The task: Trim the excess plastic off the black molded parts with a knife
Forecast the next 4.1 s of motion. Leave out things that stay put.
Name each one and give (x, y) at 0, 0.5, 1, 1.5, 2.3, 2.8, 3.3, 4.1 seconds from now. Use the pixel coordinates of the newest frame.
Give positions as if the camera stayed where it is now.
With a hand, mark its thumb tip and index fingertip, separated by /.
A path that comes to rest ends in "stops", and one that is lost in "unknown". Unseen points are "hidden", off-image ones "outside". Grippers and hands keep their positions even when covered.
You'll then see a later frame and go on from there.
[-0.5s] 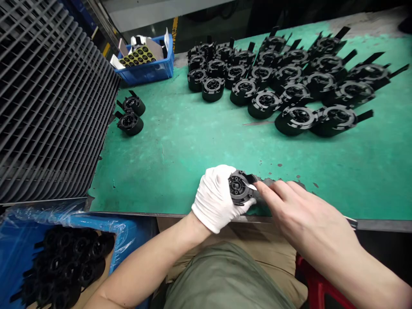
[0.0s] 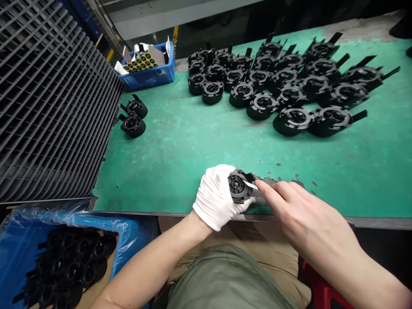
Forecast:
trimming knife: (254, 186) (250, 186) (271, 175) (253, 178) (250, 177) (256, 178) (254, 178) (261, 164)
left hand: (259, 198)/(236, 176) (264, 196)/(239, 182) (233, 199)/(247, 163) (241, 197)/(244, 153) (246, 201)/(247, 159) (243, 198)/(246, 157) (243, 195)/(246, 159) (243, 198)/(243, 158)
right hand: (281, 199)/(253, 181) (274, 198)/(255, 184) (284, 189)/(266, 176) (274, 181)/(255, 177) (281, 175)/(242, 171) (275, 181)/(253, 170) (293, 184)/(251, 176) (272, 166)/(257, 164)

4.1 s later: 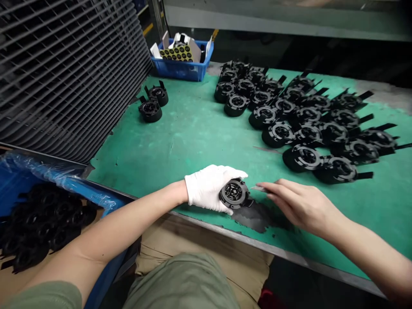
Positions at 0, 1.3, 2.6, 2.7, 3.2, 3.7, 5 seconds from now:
trimming knife: (261, 189) (251, 202) (244, 204) (243, 204) (244, 200) (245, 198) (248, 203)
left hand: (232, 214)/(245, 177) (240, 221)/(234, 187) (245, 228)/(242, 177) (245, 228)/(242, 178) (242, 228)/(243, 179) (242, 225)/(241, 177) (225, 219)/(222, 171)
right hand: (271, 194)/(257, 188) (282, 216)/(253, 198) (263, 216)/(247, 202) (264, 218)/(247, 204) (269, 213)/(250, 207) (264, 217)/(248, 203) (256, 204)/(248, 201)

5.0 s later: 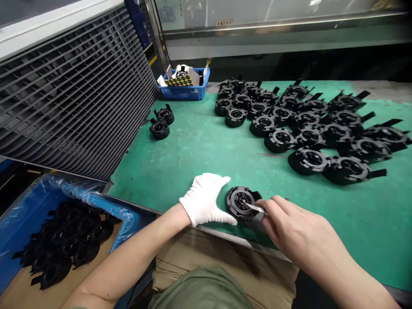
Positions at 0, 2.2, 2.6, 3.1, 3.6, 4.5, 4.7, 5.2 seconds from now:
trimming knife: (257, 209) (275, 199) (277, 208) (276, 208) (275, 207) (266, 213) (265, 214) (251, 215)
black round molded part: (241, 203) (209, 194) (212, 196) (215, 196) (215, 198) (220, 208) (221, 211) (229, 205)
left hand: (237, 228)/(229, 179) (215, 221)/(206, 174) (224, 223)/(209, 175) (224, 223)/(213, 179) (224, 224)/(213, 178) (218, 230)/(225, 201) (209, 231)/(230, 212) (227, 199)/(222, 183)
right hand: (266, 210)/(258, 207) (267, 208)/(266, 186) (271, 213)/(271, 201) (268, 208)/(272, 207) (268, 208)/(271, 205) unknown

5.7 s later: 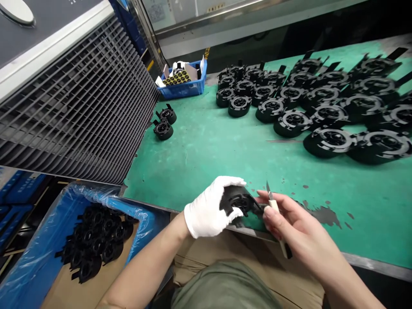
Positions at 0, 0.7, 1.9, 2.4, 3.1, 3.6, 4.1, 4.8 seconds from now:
trimming knife: (274, 209) (282, 202) (273, 198) (273, 197) (273, 196) (259, 197) (243, 197) (239, 195)
black round molded part: (238, 203) (241, 196) (248, 198) (249, 198) (246, 199) (225, 208) (229, 203) (230, 204)
left hand: (240, 214)/(241, 184) (259, 212)/(248, 175) (254, 201)/(249, 176) (255, 198)/(250, 179) (263, 207)/(251, 182) (227, 220)/(223, 193) (236, 214)/(229, 187) (240, 211)/(230, 205)
right hand: (264, 204)/(253, 198) (283, 209)/(279, 212) (276, 204)/(269, 205) unknown

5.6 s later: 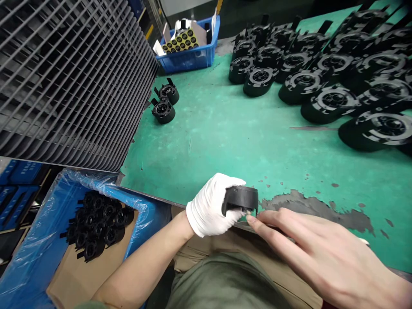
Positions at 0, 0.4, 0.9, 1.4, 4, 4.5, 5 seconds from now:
trimming knife: (250, 192) (249, 193) (250, 197) (251, 229) (346, 177) outside outside
black round molded part: (377, 130) (377, 130) (377, 130) (377, 130) (377, 130) (377, 130) outside

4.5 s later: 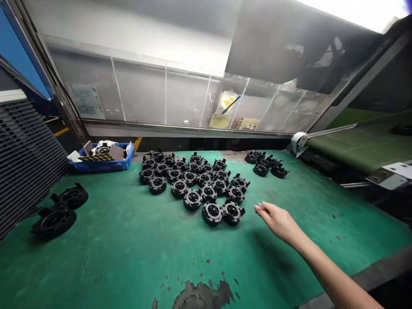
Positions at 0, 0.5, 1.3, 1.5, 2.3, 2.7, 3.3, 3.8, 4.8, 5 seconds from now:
trimming knife: (261, 207) (238, 220) (200, 274) (188, 293) (175, 298) (173, 305) (170, 304) (170, 300) (175, 295) (173, 299)
black round molded part: (232, 213) (234, 222) (150, 302) outside (163, 303) stops
right hand: (248, 212)/(252, 211) (230, 223)/(235, 224) (193, 285)/(194, 275) (190, 307)/(186, 294) (192, 298)/(177, 300) outside/(173, 305) (197, 306)/(170, 303) (194, 303)/(171, 300) (199, 299)/(177, 293) (200, 304)/(173, 300)

